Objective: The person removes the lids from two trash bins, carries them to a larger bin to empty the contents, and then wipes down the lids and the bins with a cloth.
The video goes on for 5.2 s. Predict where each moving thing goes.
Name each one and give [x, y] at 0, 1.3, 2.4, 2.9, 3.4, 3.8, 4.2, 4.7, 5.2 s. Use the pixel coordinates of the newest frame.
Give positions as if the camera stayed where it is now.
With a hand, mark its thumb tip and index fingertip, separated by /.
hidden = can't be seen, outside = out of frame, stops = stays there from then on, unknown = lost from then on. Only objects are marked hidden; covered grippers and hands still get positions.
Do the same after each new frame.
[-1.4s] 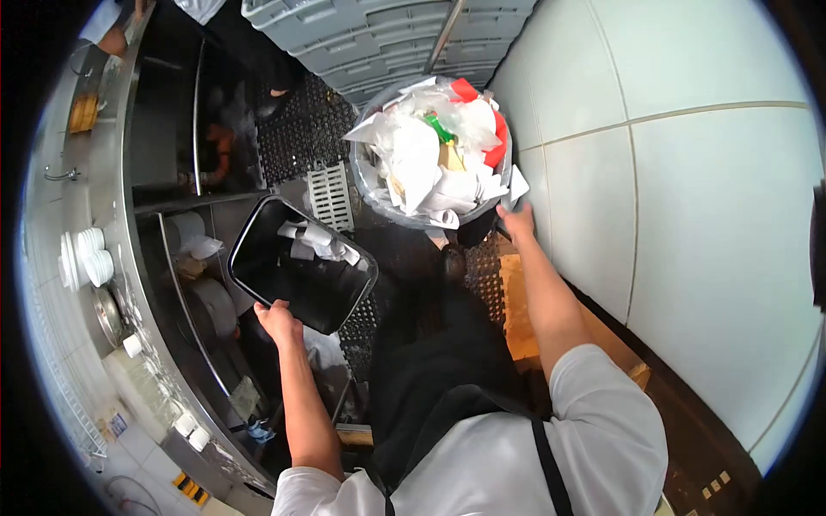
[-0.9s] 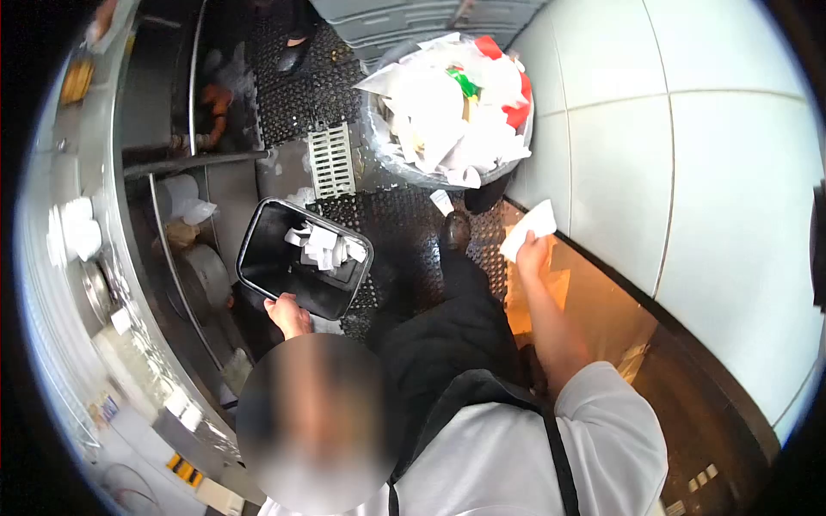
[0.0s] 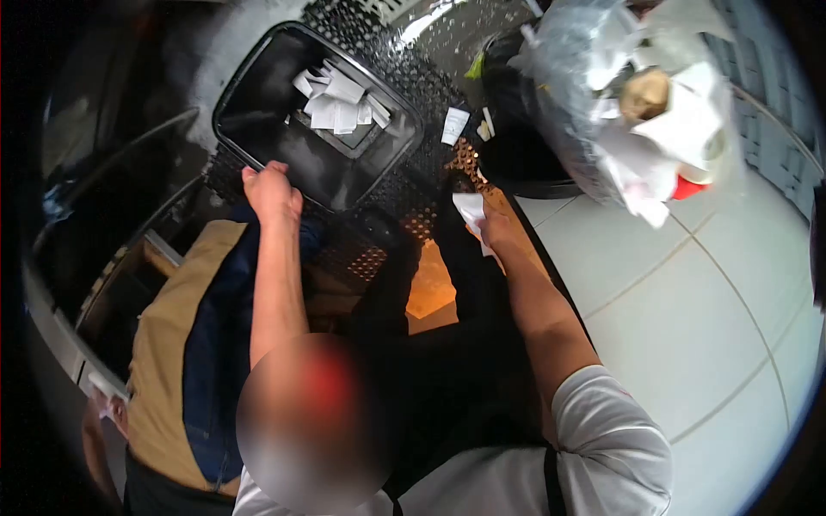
black rectangular trash bin: [318, 119] [314, 121] [312, 111] [261, 180] [276, 34] outside hidden hidden hidden
white paper napkin: [470, 210] [444, 153] [413, 215] [688, 87] hidden hidden hidden hidden hidden
small white paper slip: [454, 125] [450, 116] [440, 180] hidden hidden hidden hidden hidden hidden
long white paper wrapper: [488, 123] [424, 104] [415, 145] [515, 57] outside stops
bunch of white paper receipts: [339, 101] [340, 92] [333, 102] [283, 172] outside outside outside [483, 9] outside
left hand: [279, 161]/[261, 154] [292, 145]/[281, 141] [296, 152]/[279, 140] [239, 247]/[217, 220] [208, 113]/[184, 85] outside unknown
right hand: [480, 220]/[486, 210] [455, 144]/[466, 138] [441, 183]/[446, 178] [680, 112]/[703, 93] [591, 67]/[613, 51] [681, 69]/[687, 62] outside outside outside

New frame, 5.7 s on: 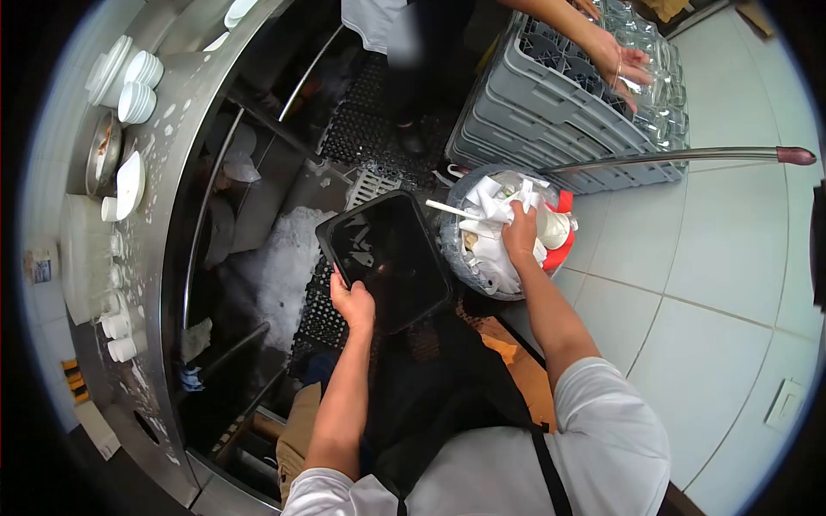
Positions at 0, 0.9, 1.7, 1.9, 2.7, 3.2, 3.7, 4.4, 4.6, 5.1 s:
black rectangular trash bin: [385, 261] [375, 271] [368, 275] [377, 286] [388, 276] [377, 267] [314, 259] [307, 257] stops
bunch of white paper receipts: [503, 203] [483, 206] [484, 225] stops
left hand: [358, 284]/[353, 271] [347, 302]/[341, 298] [347, 307]/[338, 295] [359, 325]/[348, 309] [384, 341]/[376, 338] [362, 304]/[353, 289] [317, 281]/[310, 284] [317, 287]/[329, 294] [317, 320]/[320, 329] [310, 299]/[309, 294]
right hand: [503, 225]/[509, 204] [467, 243]/[481, 212] [391, 285]/[391, 280] [356, 261]/[357, 251] [414, 258]/[416, 252] [370, 277]/[373, 274] [529, 290]/[541, 260] [496, 361]/[507, 351] [484, 343]/[491, 331] [492, 348]/[499, 337]

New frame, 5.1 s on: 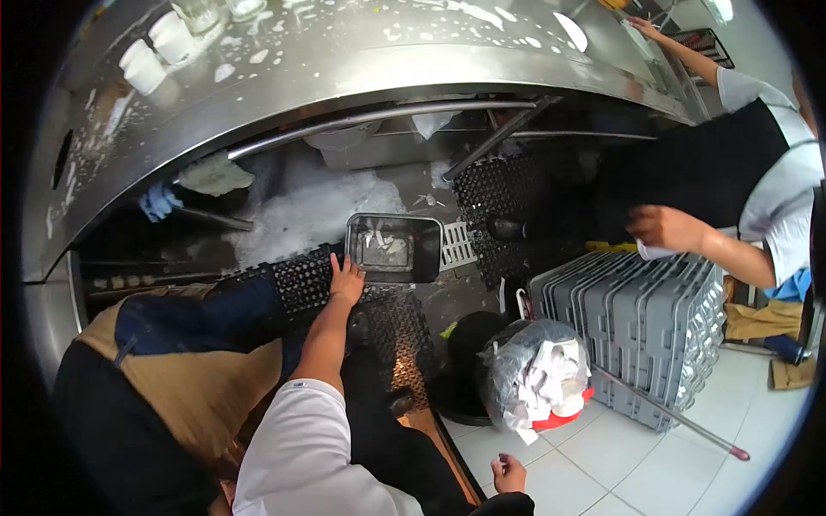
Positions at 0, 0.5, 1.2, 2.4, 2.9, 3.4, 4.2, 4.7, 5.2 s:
black rectangular trash bin: [394, 248] [356, 264] [343, 409] outside outside outside stops
green cloth: [213, 175] [213, 175] [213, 175] [216, 181] [300, 441] outside hidden hidden hidden
left hand: [359, 280]/[358, 273] [369, 303]/[369, 301] [366, 426]/[364, 423] outside outside outside unknown
right hand: [495, 461]/[502, 456] [503, 371]/[507, 364] [377, 360]/[369, 335] [219, 193]/[218, 201] [282, 448]/[287, 439] outside outside unknown

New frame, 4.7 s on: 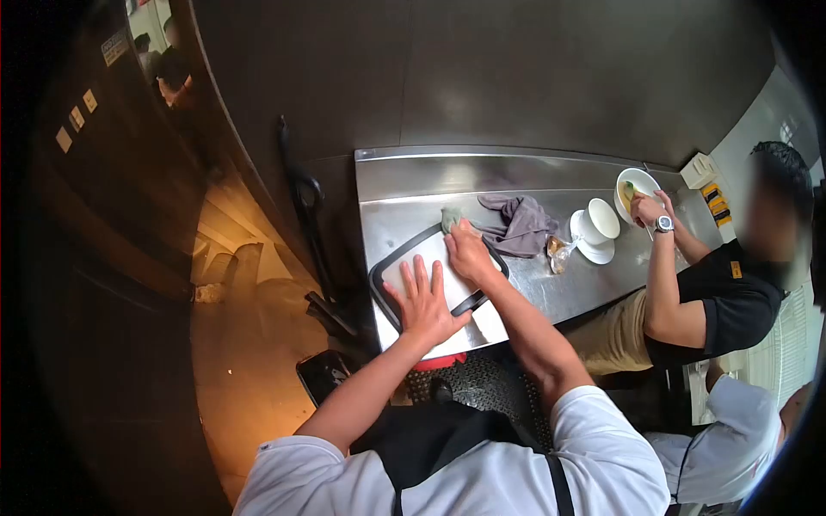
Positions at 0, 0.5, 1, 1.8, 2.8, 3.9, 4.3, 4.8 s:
black and white swing lid: [434, 277] [422, 287] [435, 297] [437, 303] [447, 287] [475, 243] [451, 273] [441, 272]
green cloth: [450, 221] [437, 233] [496, 262] [486, 257] [518, 256] [533, 281] [495, 295] [495, 253]
left hand: [466, 314]/[432, 263] [459, 326]/[420, 275] [460, 326]/[435, 273] [457, 338]/[441, 284] [462, 305]/[443, 254] [444, 276]/[424, 257] [468, 317]/[470, 270] [467, 317]/[474, 262]
right hand: [445, 249]/[443, 237] [438, 249]/[440, 247] [494, 270]/[489, 271] [495, 266]/[485, 256] [500, 279]/[498, 266] [541, 268]/[527, 265] [499, 265]/[489, 266] [500, 255]/[503, 243]

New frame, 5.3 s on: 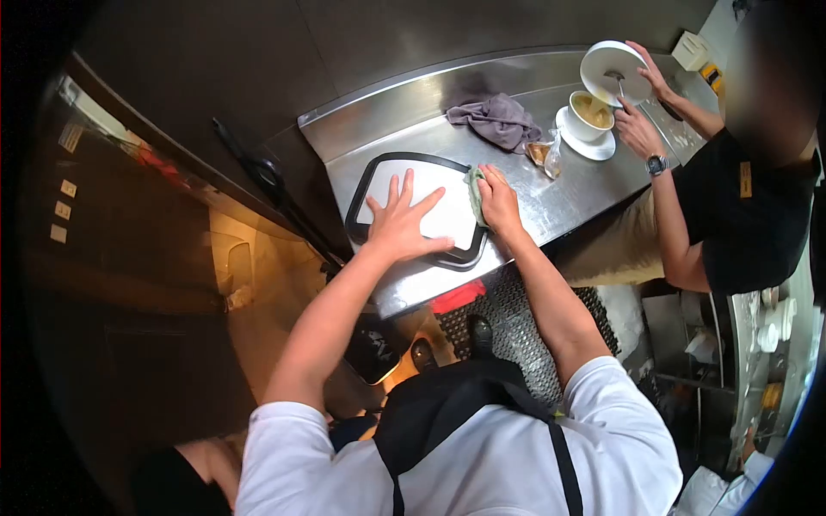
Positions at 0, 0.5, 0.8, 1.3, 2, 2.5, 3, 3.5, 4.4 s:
black rectangular trash bin: [372, 352] [372, 352] [372, 352] [372, 352] [372, 352] [372, 352] [337, 367] [280, 382] [220, 353]
black and white swing lid: [419, 209] [420, 184] [418, 186] [416, 173] [393, 192] stops
green cloth: [476, 192] [496, 181] [459, 164] [492, 138] [373, 339] [375, 429] [365, 399] [265, 387] [211, 397]
left hand: [449, 249]/[439, 191] [435, 200]/[409, 152] [426, 229]/[421, 176] [435, 213]/[410, 162] [320, 232]/[302, 193] [345, 366]/[353, 357] [334, 379]/[341, 369] [253, 380]/[257, 371] [185, 355]/[183, 344]
right hand: [485, 185]/[486, 170] [511, 186]/[509, 180] [452, 190]/[445, 178] [493, 149]/[492, 144] [385, 346]/[387, 338] [397, 433]/[391, 424] [361, 406]/[369, 397] [275, 401]/[271, 393] [220, 404]/[212, 396]

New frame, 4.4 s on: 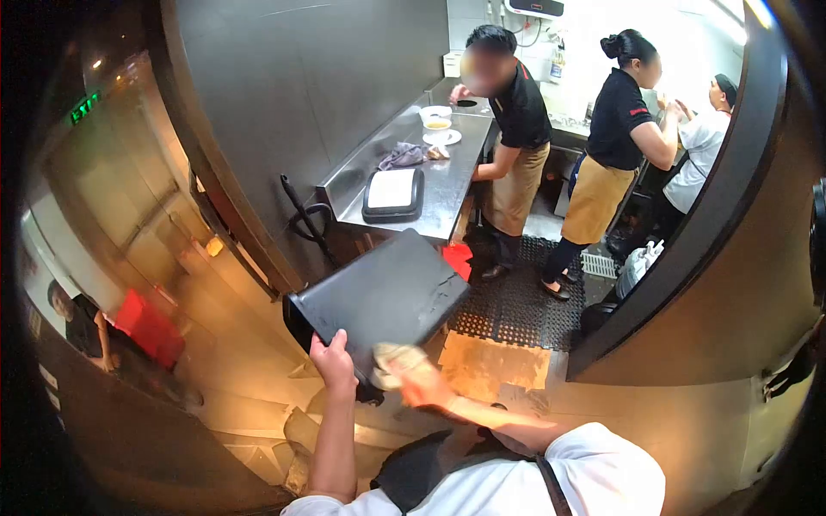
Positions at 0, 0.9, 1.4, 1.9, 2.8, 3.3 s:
black rectangular trash bin: [374, 307] [387, 328] [391, 350] [403, 339] [401, 338] [391, 349]
green cloth: [395, 362] [447, 305] [422, 372] [431, 304] [413, 359] [418, 291]
left hand: [342, 331]/[335, 319] [382, 354]/[369, 331] [393, 362]/[391, 349] [413, 375]/[408, 352] [407, 367]/[397, 347] [364, 385]/[357, 385]
right hand: [409, 359]/[398, 344] [439, 311]/[447, 300] [417, 367]/[419, 360] [423, 316]/[420, 315] [428, 369]/[425, 365] [430, 304]/[421, 301]

